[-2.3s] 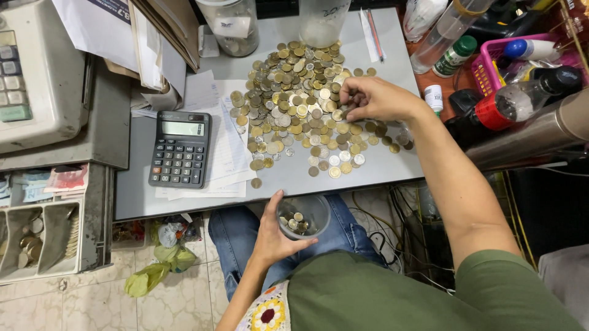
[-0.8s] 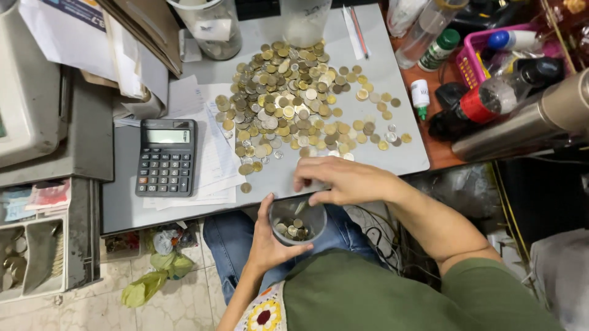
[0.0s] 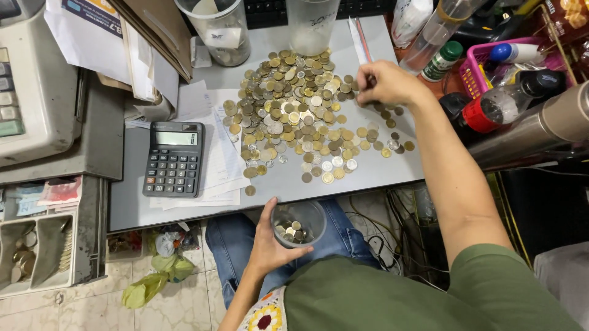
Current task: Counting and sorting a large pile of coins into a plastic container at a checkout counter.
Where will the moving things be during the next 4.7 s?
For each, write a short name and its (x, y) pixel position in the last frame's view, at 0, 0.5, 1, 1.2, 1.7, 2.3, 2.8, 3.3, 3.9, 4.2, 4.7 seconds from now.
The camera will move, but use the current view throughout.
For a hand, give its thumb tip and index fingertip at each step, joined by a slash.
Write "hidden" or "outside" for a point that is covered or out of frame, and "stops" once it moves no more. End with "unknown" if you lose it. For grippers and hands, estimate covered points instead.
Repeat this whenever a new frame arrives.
right hand: (359, 101)/(364, 94) (348, 106)/(352, 103) (335, 99)/(324, 90) (349, 112)/(345, 98) (379, 76)/(379, 66) (323, 127)/(324, 112) (307, 183)/(294, 180) (332, 120)/(337, 106) (335, 95)/(341, 82) (332, 95)/(336, 80) (304, 200)/(296, 187)

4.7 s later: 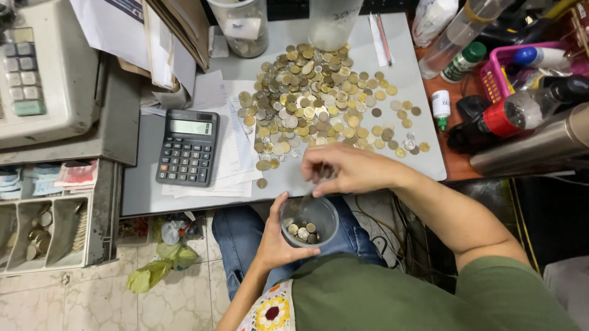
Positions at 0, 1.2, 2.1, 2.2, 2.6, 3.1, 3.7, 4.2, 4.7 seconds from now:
right hand: (315, 195)/(308, 182) (347, 103)/(353, 90) (316, 179)/(313, 162) (316, 179)/(315, 162) (313, 171)/(308, 165) (346, 76)/(347, 68) (345, 76)/(346, 67) (329, 150)/(322, 140) (345, 121)/(348, 106)

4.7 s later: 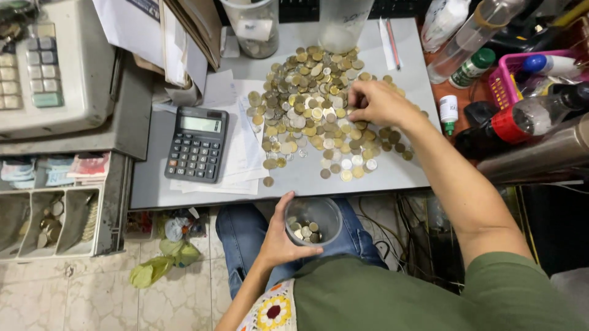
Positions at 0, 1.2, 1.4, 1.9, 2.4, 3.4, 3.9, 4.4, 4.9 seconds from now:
right hand: (352, 123)/(355, 108) (323, 139)/(324, 133) (308, 190)/(302, 187) (361, 116)/(354, 105) (352, 130)/(349, 126) (344, 134)/(345, 121) (351, 126)/(343, 116) (342, 124)/(330, 119) (338, 109)/(324, 99)

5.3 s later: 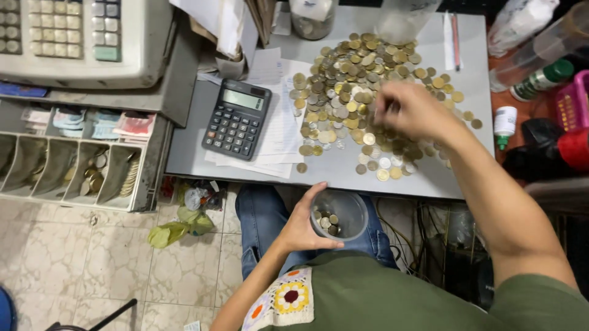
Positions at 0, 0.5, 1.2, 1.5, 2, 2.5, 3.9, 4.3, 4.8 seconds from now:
right hand: (381, 126)/(383, 117) (334, 150)/(317, 149) (318, 139)/(312, 138) (327, 147)/(323, 143) (389, 67)/(390, 59) (381, 70)/(391, 62) (346, 120)/(357, 80) (385, 94)/(399, 62) (409, 76)/(391, 56)

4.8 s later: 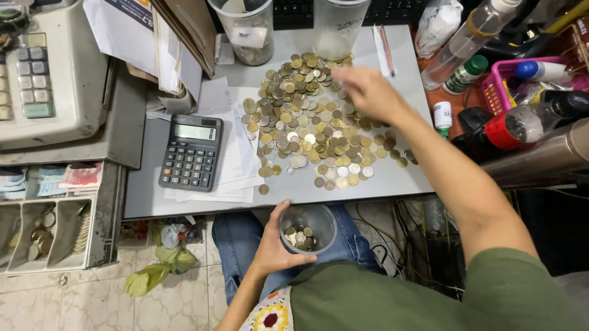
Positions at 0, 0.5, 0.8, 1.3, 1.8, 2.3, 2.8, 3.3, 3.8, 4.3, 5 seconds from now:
right hand: (349, 87)/(328, 72) (371, 75)/(354, 66) (371, 72)/(358, 65) (347, 86)/(350, 75) (337, 93)/(340, 80) (307, 219)/(302, 205) (347, 83)/(352, 72) (347, 83)/(354, 70) (333, 91)/(335, 77) (332, 94)/(331, 81) (334, 97)/(331, 82)

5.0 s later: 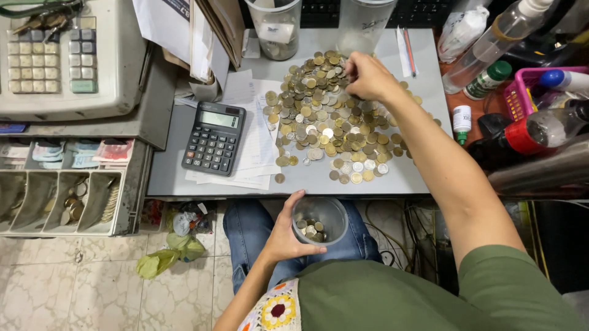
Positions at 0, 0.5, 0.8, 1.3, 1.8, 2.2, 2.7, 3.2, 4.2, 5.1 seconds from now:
right hand: (353, 93)/(351, 78) (322, 123)/(323, 111) (325, 124)/(325, 110) (315, 193)/(309, 184) (315, 102)/(312, 90) (350, 75)/(340, 55) (347, 96)/(314, 76) (340, 102)/(339, 95) (335, 89)/(334, 84) (353, 96)/(351, 83)

